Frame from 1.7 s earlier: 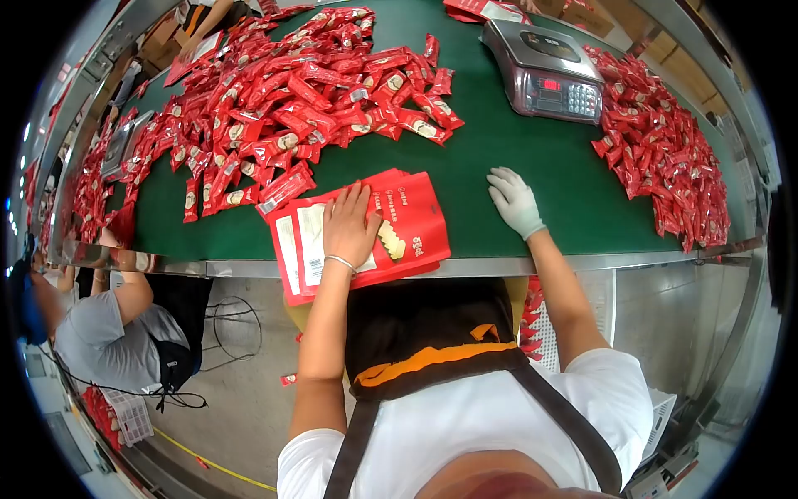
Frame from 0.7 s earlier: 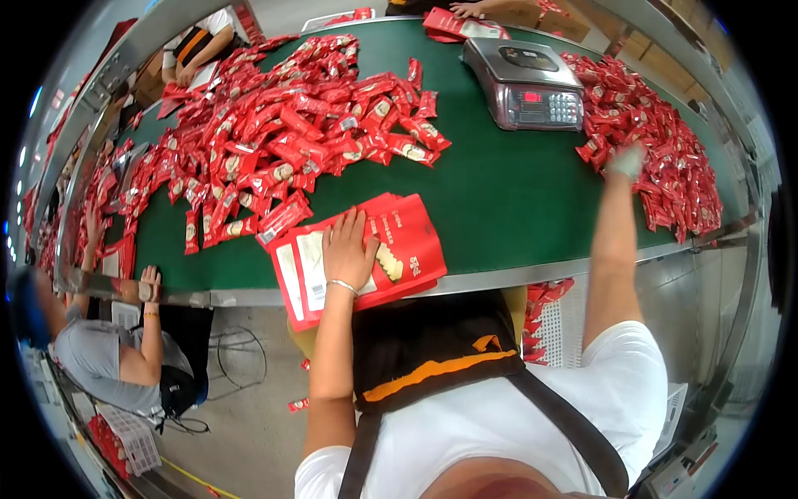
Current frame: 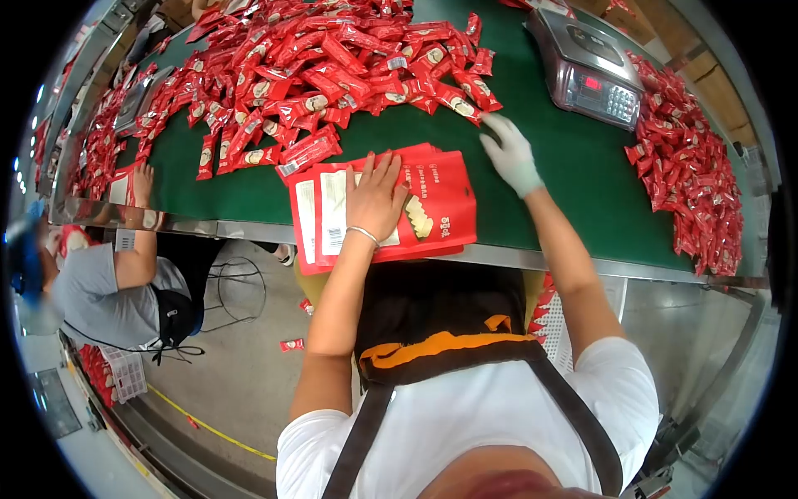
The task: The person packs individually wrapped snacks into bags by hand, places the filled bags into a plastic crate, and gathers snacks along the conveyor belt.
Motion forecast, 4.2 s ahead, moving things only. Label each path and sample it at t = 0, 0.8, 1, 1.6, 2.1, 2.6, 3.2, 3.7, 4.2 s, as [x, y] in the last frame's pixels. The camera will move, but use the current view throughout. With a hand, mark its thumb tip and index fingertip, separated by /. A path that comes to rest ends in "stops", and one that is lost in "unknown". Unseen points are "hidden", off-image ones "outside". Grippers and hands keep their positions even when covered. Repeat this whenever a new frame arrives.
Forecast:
red pouch with white label: [397, 203] [395, 201] [400, 205] [394, 203] [448, 208] [508, 309] [542, 321] [592, 341] [571, 369]
stack of flat red pouches: [372, 215] [372, 215] [372, 215] [372, 215] [372, 215] [372, 215] [370, 201] [370, 201] [407, 213]
left hand: [402, 182]/[395, 152] [410, 171]/[403, 149] [440, 161]/[430, 166] [437, 142]/[431, 141] [424, 211]/[424, 157] [485, 314]/[507, 282] [321, 229]/[286, 223] [327, 228]/[300, 200] [544, 365]/[584, 331]
right hand: [487, 133]/[489, 114] [427, 192]/[414, 181] [428, 197]/[414, 184] [457, 168]/[447, 157] [465, 217]/[460, 193] [526, 317]/[519, 300] [584, 341]/[580, 327] [616, 363]/[623, 347] [571, 389]/[574, 365]

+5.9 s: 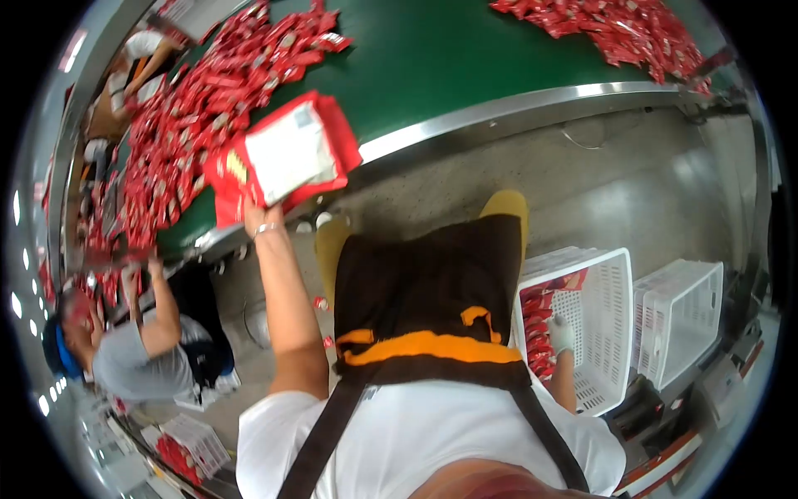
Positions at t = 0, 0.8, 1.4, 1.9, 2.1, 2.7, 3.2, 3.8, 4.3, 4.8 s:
red pouch with white label: [274, 160] [304, 135] [304, 135] [304, 135] [304, 135] [304, 135] [304, 135] [304, 135] [304, 135] [447, 125]
stack of flat red pouches: [299, 156] [299, 156] [299, 156] [299, 156] [299, 156] [299, 156] [299, 156] [299, 156] [299, 156] [434, 78]
large heap of red wrapped snacks: [611, 25] [611, 25] [611, 25] [574, 35] [561, 33] outside outside outside outside outside
left hand: [244, 183]/[249, 171] [255, 226]/[260, 261] [636, 66]/[642, 53] [663, 88]/[665, 84] [653, 83]/[654, 79] [619, 46]/[624, 38] [624, 12]/outside outside outside [486, 112]/[466, 127]
right hand: [549, 317]/[554, 312] [667, 171]/[666, 167] [680, 47]/[684, 51] [671, 52]/[678, 53] [665, 46]/[669, 42] outside outside outside outside [420, 38]/[394, 32]

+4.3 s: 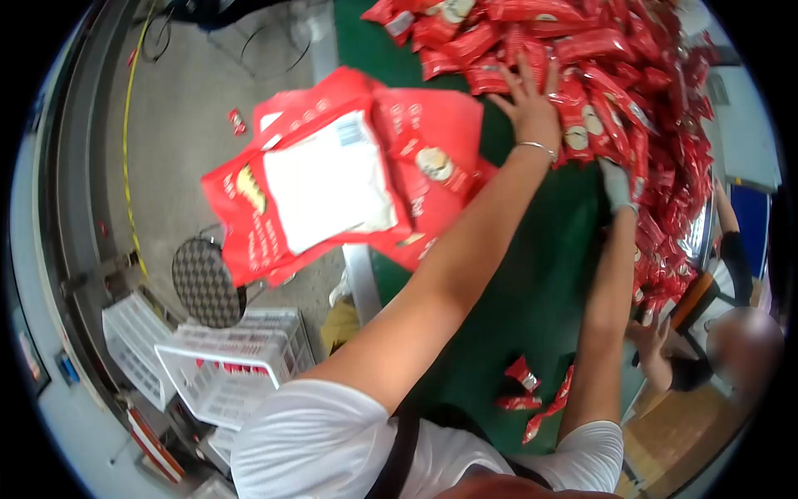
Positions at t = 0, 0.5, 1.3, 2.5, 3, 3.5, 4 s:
red pouch with white label: [305, 190] [294, 177] [363, 176] [380, 185] stops
stack of flat red pouches: [399, 168] [388, 173] [379, 260] [384, 299] stops
large heap of red wrapped snacks: [586, 75] [635, 206] stops
handful of red wrapped snacks: [530, 393] [530, 393] [530, 393] [551, 320] hidden hidden hidden
left hand: [548, 110]/[547, 60] [292, 218]/[302, 197] [325, 181]/[323, 153] [532, 382]/[551, 383] [531, 405]/[552, 401] outside outside
right hand: [599, 154]/[599, 148] [405, 155]/[408, 120] [486, 107]/[497, 84] [598, 325]/[611, 321] [457, 472]/[465, 463] outside outside

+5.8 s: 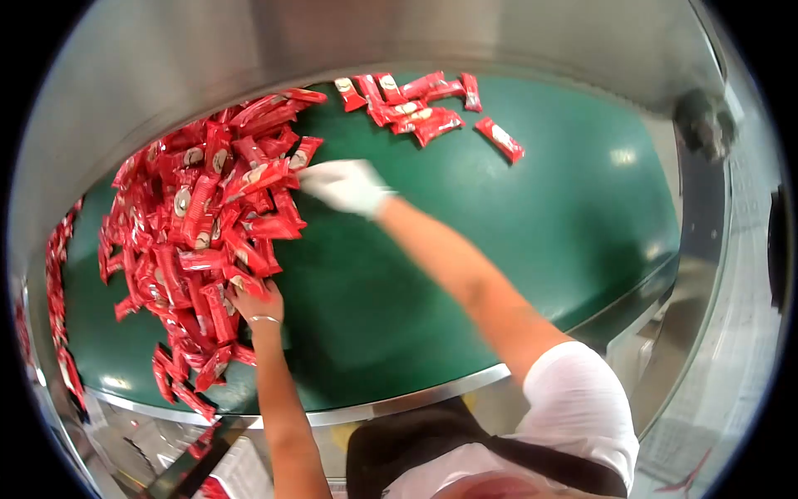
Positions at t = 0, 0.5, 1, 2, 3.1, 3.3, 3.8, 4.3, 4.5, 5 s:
smaller heap of red wrapped snacks: [206, 231] [210, 213] [192, 256] [145, 280] [145, 280] [145, 280] [153, 289] [110, 285] [97, 288] [96, 272]
left hand: [273, 278]/[256, 263] [329, 305]/[295, 293] [324, 333]/[283, 324] [217, 281]/[180, 271] [261, 490]/[233, 490] [200, 443]/[165, 447] [159, 385]/[135, 356] [81, 319]/[76, 307] [74, 314]/[70, 303] [64, 292]/[63, 286]
right hand: [322, 178]/[319, 163] [408, 68]/[399, 71] [211, 164]/[205, 157] [242, 201]/[239, 177] outside/[264, 489] [194, 438]/[192, 414] [154, 297]/[166, 274] [83, 263]/[85, 246] [66, 272]/[62, 251] [71, 262]/[71, 249]

